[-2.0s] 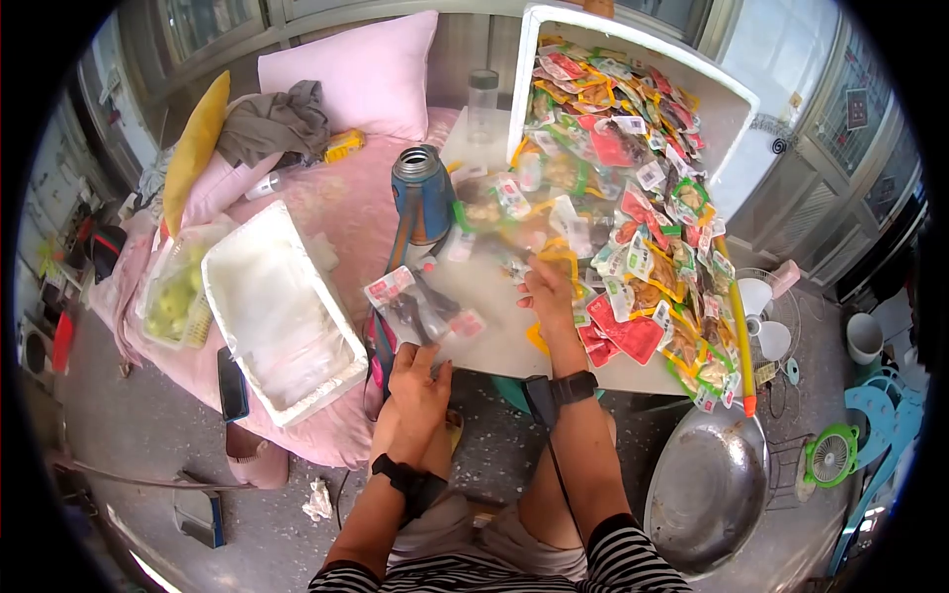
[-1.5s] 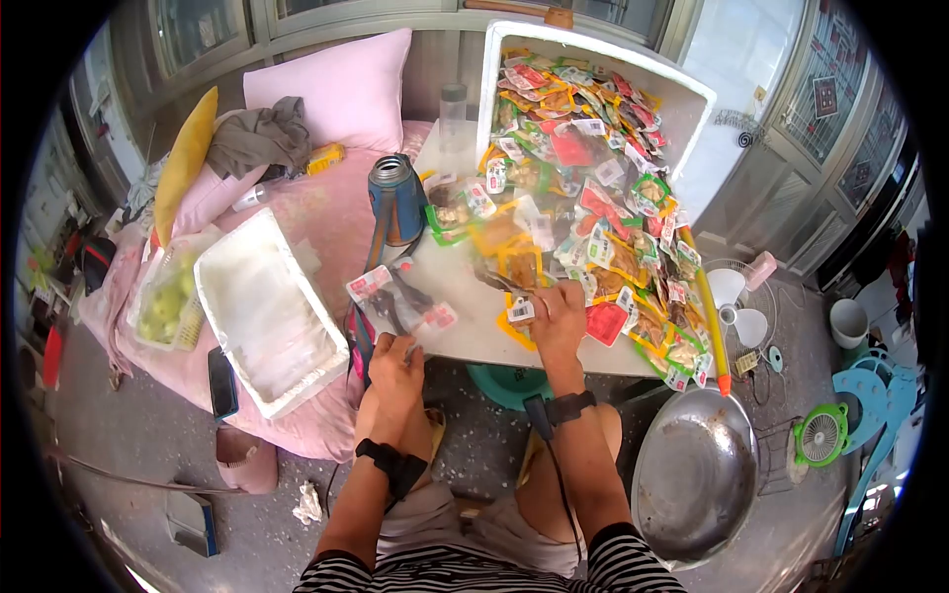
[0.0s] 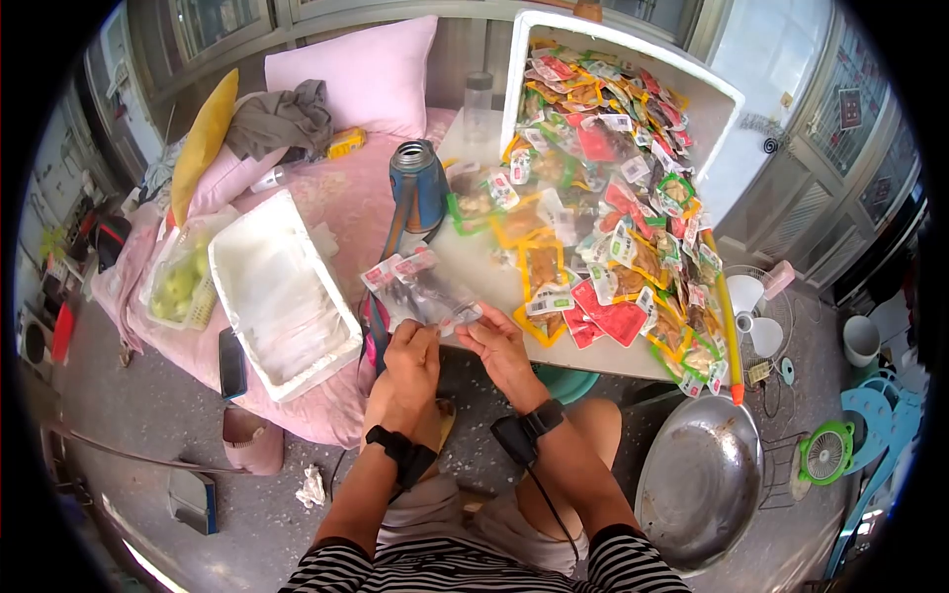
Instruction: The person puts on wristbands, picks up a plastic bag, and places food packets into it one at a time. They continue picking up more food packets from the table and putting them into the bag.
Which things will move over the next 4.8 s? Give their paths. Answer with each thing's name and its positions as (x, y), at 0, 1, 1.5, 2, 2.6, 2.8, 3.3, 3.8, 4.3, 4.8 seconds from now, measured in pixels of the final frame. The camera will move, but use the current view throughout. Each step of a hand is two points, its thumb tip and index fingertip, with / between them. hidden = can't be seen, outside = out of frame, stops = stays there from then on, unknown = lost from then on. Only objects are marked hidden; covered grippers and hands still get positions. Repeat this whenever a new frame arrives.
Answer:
clear plastic bag: (420, 294) (427, 295) (442, 300) (466, 381) (487, 459) (493, 478) (722, 489) (681, 505) stops
dark snack packet with red label: (442, 301) (429, 290) (463, 303) hidden hidden hidden hidden hidden hidden hidden
left hand: (434, 334)/(437, 327) (448, 363)/(444, 337) (443, 356)/(454, 340) (452, 392)/(453, 390) (537, 513)/(549, 501) (554, 512)/(567, 502) (486, 417)/(493, 400) (446, 385)/(453, 374) (445, 336)/(449, 326) (266, 306)/(267, 302)
right hand: (476, 322)/(475, 304) (505, 301)/(509, 300) (513, 314)/(510, 305) (523, 427)/(540, 386) (565, 522)/(572, 509) (586, 528)/(590, 521) (747, 505)/(750, 505) (648, 391)/(649, 395) (515, 341)/(523, 345) (523, 344)/(531, 347)

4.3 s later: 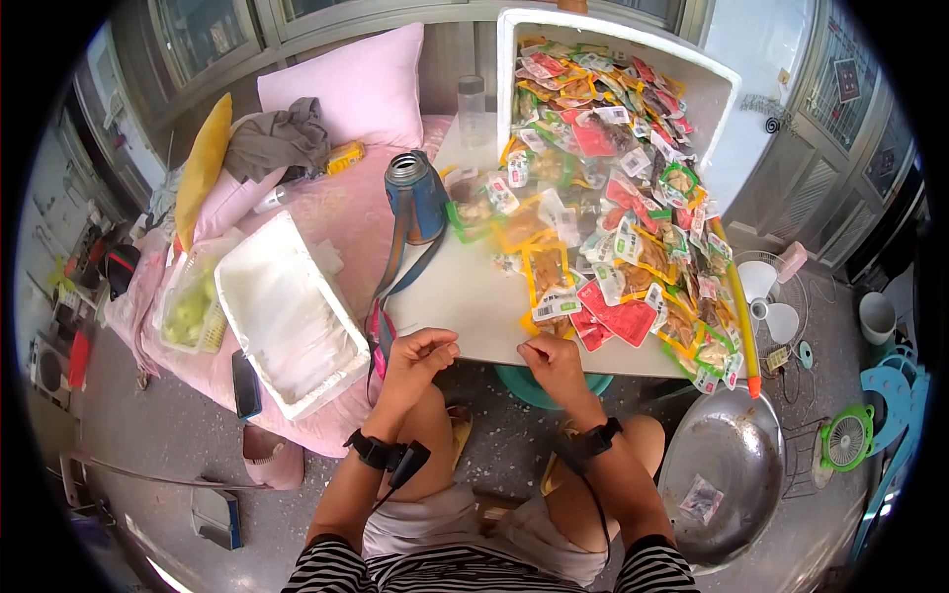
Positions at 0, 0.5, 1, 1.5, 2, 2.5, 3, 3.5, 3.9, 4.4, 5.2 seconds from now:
clear plastic bag: hidden hidden (277, 306) (345, 290) (483, 318) (491, 306) (485, 310) (484, 304) (486, 303) (479, 304) (479, 308)
yellow snack packet: (550, 279) (550, 279) (550, 279) (550, 279) (550, 279) (550, 279) (550, 279) (550, 279) (550, 279) (552, 284) (565, 324)
left hand: (449, 349)/(453, 338) (274, 328)/(274, 324) (280, 329)/(274, 328) (363, 330)/(357, 332) (500, 356)/(500, 356) (484, 347)/(489, 342) (471, 364)/(480, 348) (463, 361)/(479, 338) (476, 356)/(486, 337) (486, 356)/(488, 349) (489, 355)/(488, 350)
right hand: (521, 349)/(529, 352) (529, 351)/(537, 354) (532, 356)/(543, 360) (524, 357)/(531, 357) (524, 339)/(524, 338) (518, 345)/(520, 340) (525, 338)/(524, 325) (524, 343)/(527, 335) (568, 323)/(573, 305) (574, 310)/(576, 295) (596, 328)/(589, 323)

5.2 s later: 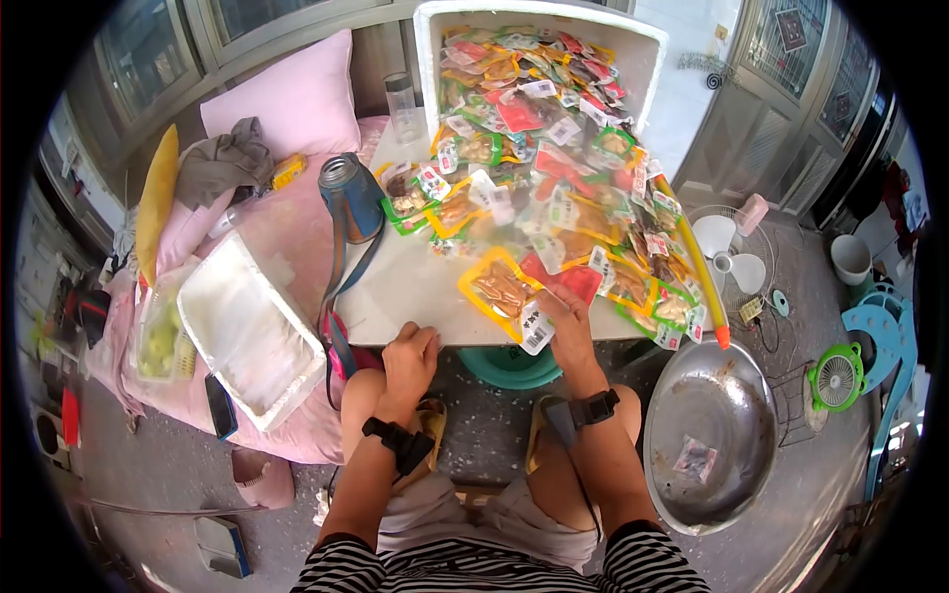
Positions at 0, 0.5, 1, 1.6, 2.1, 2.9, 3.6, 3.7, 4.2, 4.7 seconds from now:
yellow snack packet: (506, 298) (479, 346) (441, 314) (406, 281) (408, 276) (411, 276) (408, 278) (408, 279) (400, 271) (405, 269)
yellow snack packet: (495, 295) (495, 295) (495, 295) (495, 295) (495, 295) (474, 316) (481, 341) (474, 336) (432, 315) (396, 298)
left hand: (435, 339)/(433, 334) (427, 341)/(434, 329) (422, 342)/(432, 320) (417, 335)/(424, 317) (407, 332)/(412, 315) (405, 332)/(406, 317) (418, 334)/(419, 321) stops
right hand: (536, 297)/(528, 293) (502, 325)/(496, 329) (467, 329)/(467, 314) (448, 330)/(446, 311) (430, 336)/(432, 324) (478, 316)/(495, 269) (494, 332)/(494, 337) (484, 327)/(483, 332) (453, 323)/(449, 328) (435, 322)/(427, 323)

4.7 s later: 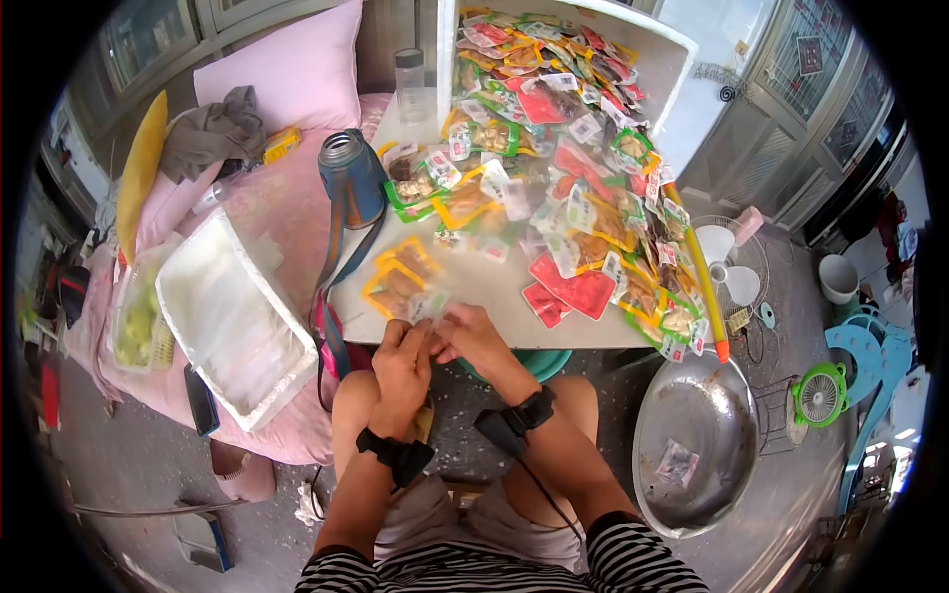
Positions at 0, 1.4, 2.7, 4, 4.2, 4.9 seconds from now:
yellow snack packet: (412, 264) (427, 272) (411, 265) (407, 261) (410, 259) (429, 278)
yellow snack packet: (400, 295) (399, 291) (385, 292) (378, 295) (379, 290) (401, 305)
yellow snack packet: (636, 289) (633, 280) (448, 328) (408, 281) (405, 278) (411, 287)
right hand: (440, 322)/(431, 323) (640, 290)/(655, 286) (450, 326)/(441, 316) (434, 315)/(427, 320) (430, 309)/(422, 313) (470, 297)/(464, 303)

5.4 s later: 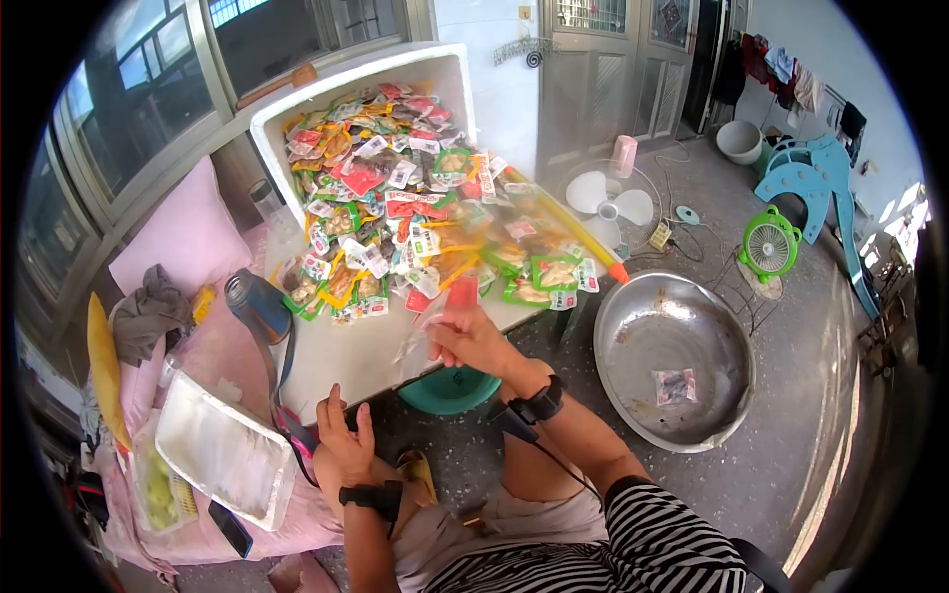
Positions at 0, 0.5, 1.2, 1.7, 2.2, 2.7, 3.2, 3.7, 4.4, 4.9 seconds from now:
clear plastic bag: (430, 323) (699, 353) (686, 374) stops
yellow snack packet: (452, 271) (703, 347) (690, 369) stops
clear plastic bag: hidden hidden hidden (199, 446) (200, 406) (352, 343) stops
green snack packet: (562, 273) (562, 273) (562, 273) (562, 273) (562, 273) (562, 273) (562, 273) (562, 273) (553, 274) (522, 273)
left hand: (365, 406)/(341, 386) (355, 402)/(338, 385) (221, 462)/(208, 452) (205, 464)/(200, 463) (220, 430)/(220, 429) (368, 370)/(368, 369) (375, 386)/(369, 374) (372, 380)/(371, 379) stops
right hand: (435, 329)/(426, 334) (697, 370)/(692, 373) (378, 344)/(370, 344) (392, 354)/(388, 356) (389, 356)/(388, 360) (386, 354)/(392, 367) (392, 360)/(399, 370) (534, 262)/(537, 263) (566, 279)/(596, 258) (544, 271)/(541, 270)

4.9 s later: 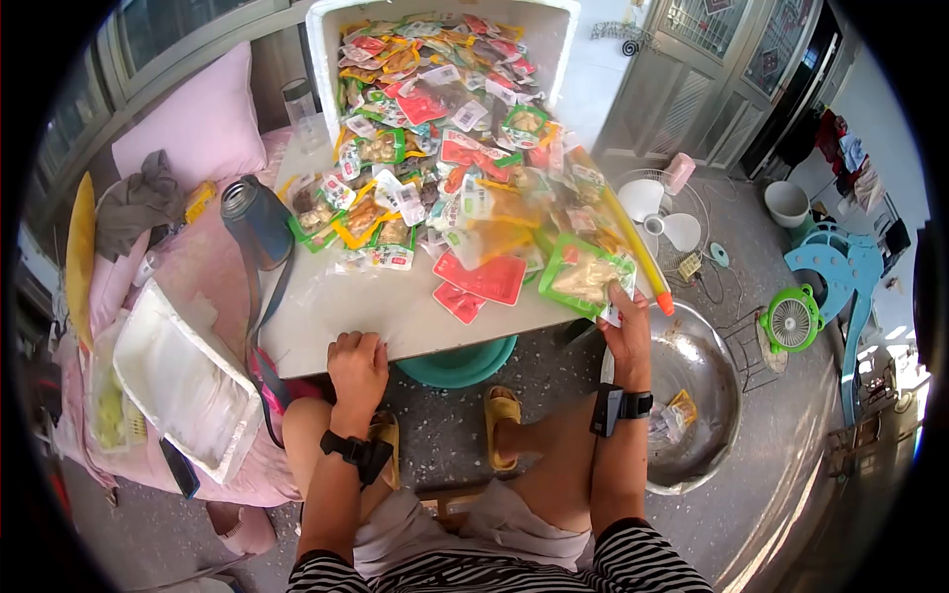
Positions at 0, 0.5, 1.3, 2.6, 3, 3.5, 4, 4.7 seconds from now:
clear plastic bag: (359, 299) (340, 303) (338, 313) (332, 300) (339, 305) (338, 307) (333, 305) (323, 307)
green snack packet: (587, 279) (428, 341) (378, 341) (329, 294) (334, 297) (333, 300) (331, 298) (315, 297)
green snack packet: (582, 298) (582, 298) (582, 298) (582, 298) (582, 298) (569, 301) (492, 322) (368, 335)
left hand: (380, 346)/(376, 345) (376, 347)/(373, 343) (379, 352)/(382, 335) (351, 354)/(355, 339) (354, 357)/(359, 340) (360, 361)/(364, 343) (365, 355)/(365, 344) (360, 355)/(359, 339)
right hand: (611, 285)/(607, 282) (447, 326)/(446, 333) (407, 340)/(406, 346) (364, 342)/(356, 329) (549, 278)/(555, 274) (581, 326)/(585, 299) (518, 323)/(507, 321) (382, 337)/(379, 334)

